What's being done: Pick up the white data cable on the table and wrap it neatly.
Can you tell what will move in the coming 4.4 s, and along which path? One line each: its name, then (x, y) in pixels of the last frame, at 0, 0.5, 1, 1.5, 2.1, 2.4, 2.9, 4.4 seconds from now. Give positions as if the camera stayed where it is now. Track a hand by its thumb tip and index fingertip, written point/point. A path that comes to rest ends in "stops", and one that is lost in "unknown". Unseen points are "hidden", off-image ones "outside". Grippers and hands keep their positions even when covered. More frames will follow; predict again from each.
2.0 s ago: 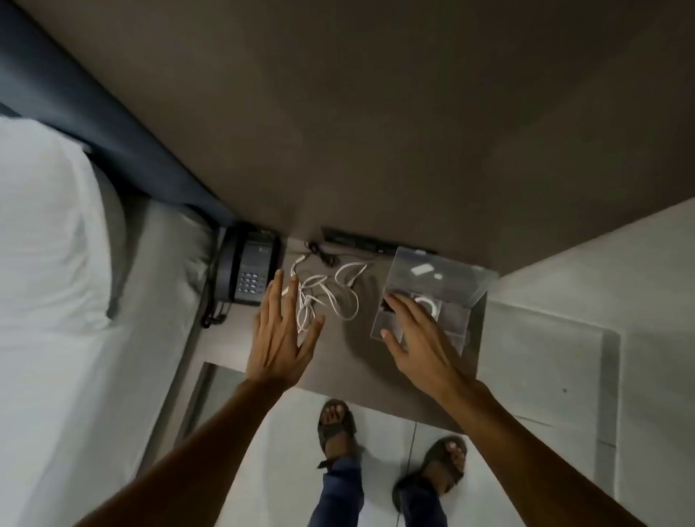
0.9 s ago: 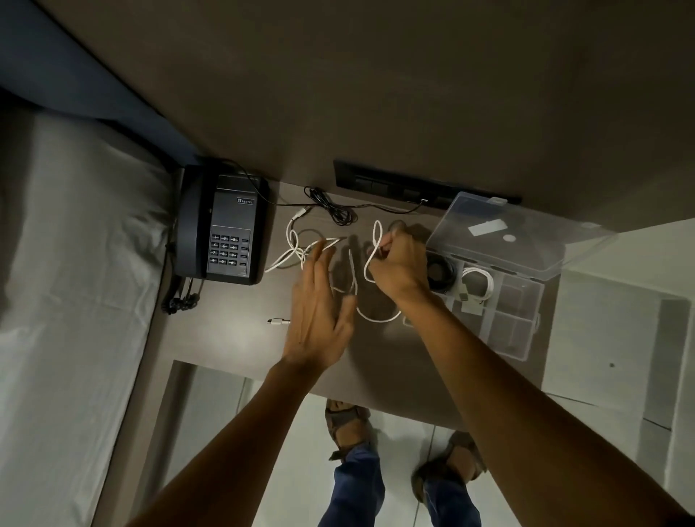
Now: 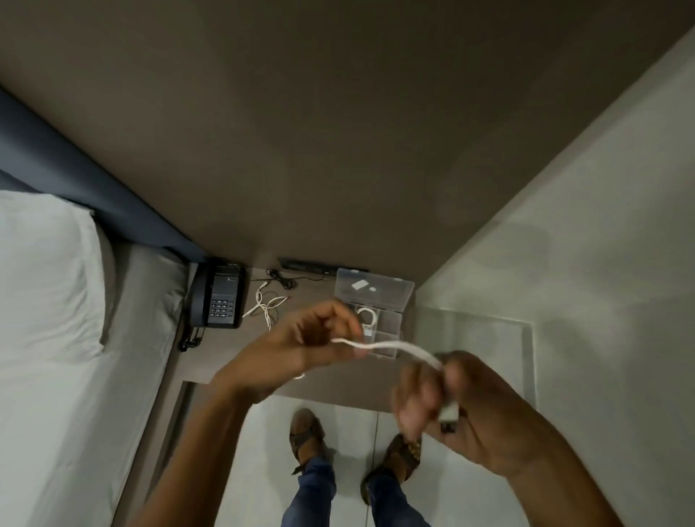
white data cable: (393, 346) (493, 422) outside outside hidden outside outside (640, 514)
left hand: (353, 350)/(355, 344) (461, 443)/(468, 448) (638, 428)/(541, 427) outside/(602, 420) outside outside/(670, 469) outside/(681, 501) (577, 475)/(603, 457)
right hand: (417, 364)/(383, 388) (498, 395)/(462, 354) outside (667, 422)/(575, 432) unknown

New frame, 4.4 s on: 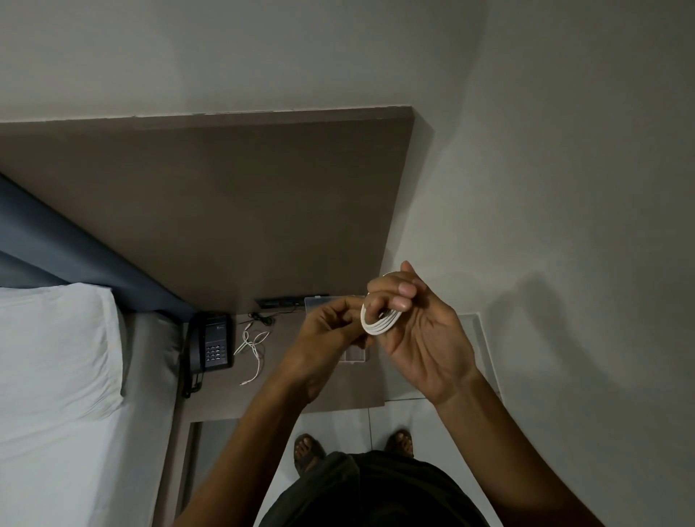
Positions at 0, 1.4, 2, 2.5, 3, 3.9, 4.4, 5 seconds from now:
white data cable: (379, 317) (366, 314) (359, 317) (352, 341) (355, 334) stops
left hand: (372, 320)/(384, 313) (364, 318)/(352, 301) (342, 314)/(348, 314) (337, 334)/(342, 335) (346, 332)/(346, 332) (350, 332)/(351, 328) (352, 340)/(349, 333) (346, 334)/(345, 331)
right hand: (388, 274)/(388, 287) (383, 285)/(364, 300) (377, 293)/(361, 298) (365, 332)/(365, 321) (362, 330)/(363, 330) (359, 337)/(364, 336) (361, 333)/(364, 331) (361, 333)/(363, 330)

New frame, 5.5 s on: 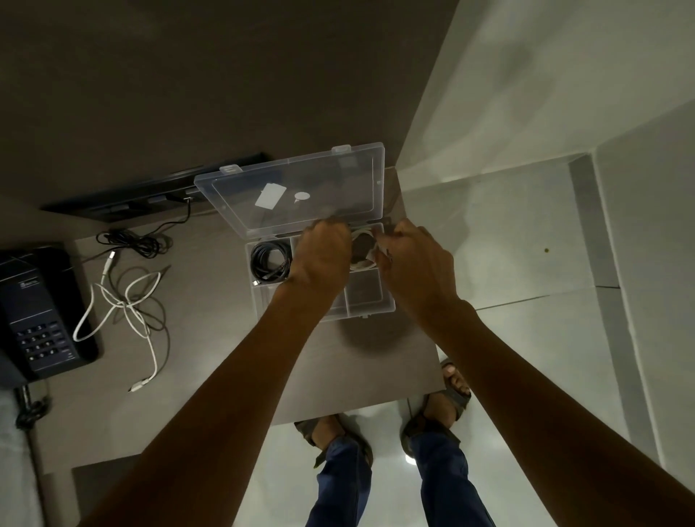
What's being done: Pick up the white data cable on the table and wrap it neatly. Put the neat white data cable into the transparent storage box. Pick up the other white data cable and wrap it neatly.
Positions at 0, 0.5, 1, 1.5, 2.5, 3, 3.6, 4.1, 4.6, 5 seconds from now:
white data cable: (123, 306) (123, 306) (123, 306) (123, 306) (29, 370) hidden hidden hidden hidden hidden
left hand: (350, 247)/(340, 240) (349, 243)/(335, 231) (358, 265)/(344, 248) (221, 338)/(178, 303) (75, 426)/(61, 380) unknown
right hand: (374, 246)/(383, 245) (372, 242)/(384, 250) (369, 260)/(379, 227) (285, 321)/(288, 260) (21, 442)/(24, 463) unknown

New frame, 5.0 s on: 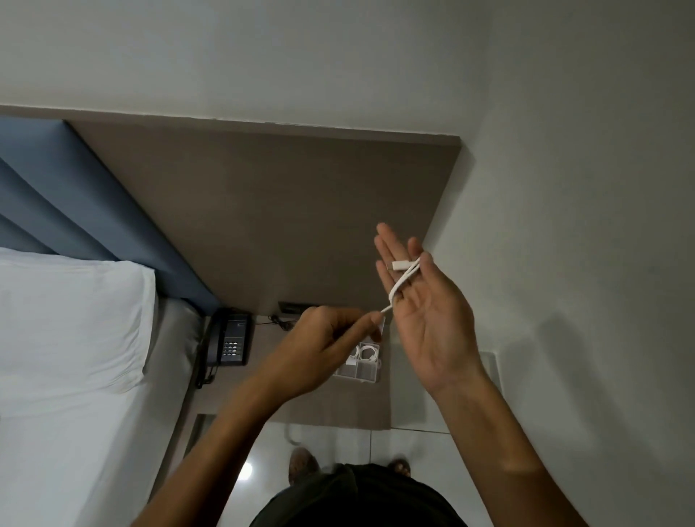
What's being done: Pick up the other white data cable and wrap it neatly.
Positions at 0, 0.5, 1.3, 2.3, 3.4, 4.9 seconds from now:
white data cable: (403, 280) (353, 336) (416, 268) (363, 316) (361, 304) (355, 308)
left hand: (379, 320)/(378, 345) (350, 315)/(317, 312) (352, 323)/(353, 325) (367, 337)/(385, 344) (340, 299)/(368, 311) (351, 306)/(367, 314)
right hand: (421, 260)/(397, 242) (359, 331)/(332, 357) (438, 249)/(418, 225) (376, 285)/(387, 316) (385, 275)/(390, 298) (384, 287)/(380, 304)

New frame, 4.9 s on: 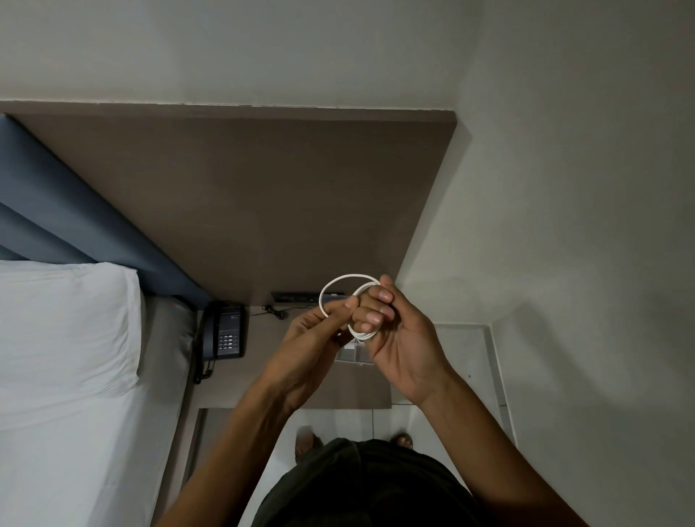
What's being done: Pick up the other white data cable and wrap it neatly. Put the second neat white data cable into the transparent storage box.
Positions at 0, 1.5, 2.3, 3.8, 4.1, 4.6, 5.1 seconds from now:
white data cable: (353, 305) (363, 301) (368, 303) (385, 344) (375, 361) (368, 359) (365, 350)
left hand: (350, 305)/(366, 312) (356, 309)/(337, 277) (373, 314)/(374, 300) (381, 329)/(370, 328) (375, 349)/(381, 357) (364, 355)/(366, 353) (359, 346)/(357, 345)
right hand: (383, 283)/(381, 303) (393, 277)/(401, 308) (398, 283)/(406, 314) (392, 321)/(379, 334) (380, 341)/(374, 350) (370, 347)/(367, 353) (370, 347)/(374, 348)

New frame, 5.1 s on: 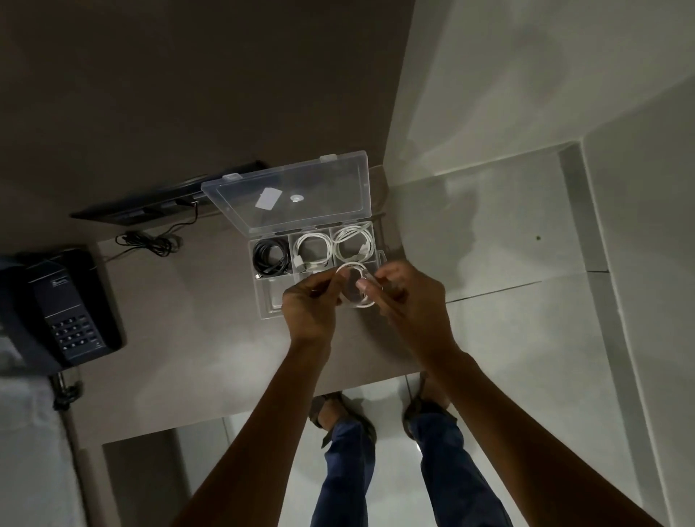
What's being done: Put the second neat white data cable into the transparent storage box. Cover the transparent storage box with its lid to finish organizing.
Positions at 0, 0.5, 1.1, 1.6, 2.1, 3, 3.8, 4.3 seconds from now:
transparent storage box lid: (293, 195) (293, 195) (293, 195) (293, 195) (293, 195) (295, 191) (324, 261) (327, 261)
left hand: (341, 277)/(338, 272) (349, 284)/(351, 273) (352, 284)/(351, 276) (354, 296)/(351, 280) (355, 305)/(359, 292) (304, 225)/(278, 194) (321, 317)/(327, 301) (305, 311)/(300, 277)
right hand: (365, 280)/(375, 277) (385, 280)/(387, 277) (379, 279)/(385, 286) (379, 281)/(380, 271) (375, 281)/(377, 265) (384, 279)/(384, 270) (372, 291)/(362, 264) (375, 300)/(366, 269)

